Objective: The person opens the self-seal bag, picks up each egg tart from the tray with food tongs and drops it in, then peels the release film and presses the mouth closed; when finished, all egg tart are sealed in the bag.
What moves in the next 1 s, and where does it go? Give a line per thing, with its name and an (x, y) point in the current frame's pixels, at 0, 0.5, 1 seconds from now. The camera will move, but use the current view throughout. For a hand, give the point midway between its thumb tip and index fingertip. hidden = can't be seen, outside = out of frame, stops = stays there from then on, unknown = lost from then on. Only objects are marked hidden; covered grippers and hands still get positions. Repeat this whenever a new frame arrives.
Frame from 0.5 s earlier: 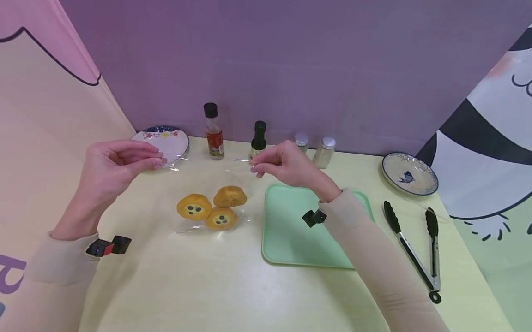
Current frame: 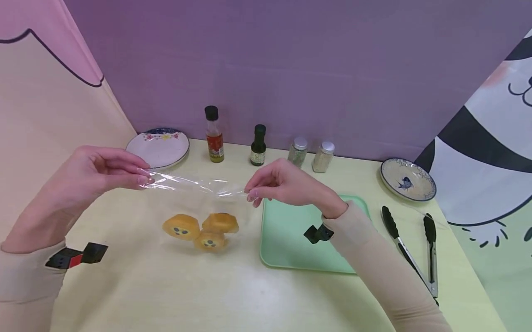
clear self-seal plastic bag with egg tarts: (200, 216) (206, 219) (212, 211)
left hand: (141, 175) (171, 165) (185, 165)
right hand: (241, 195) (243, 182) (245, 172)

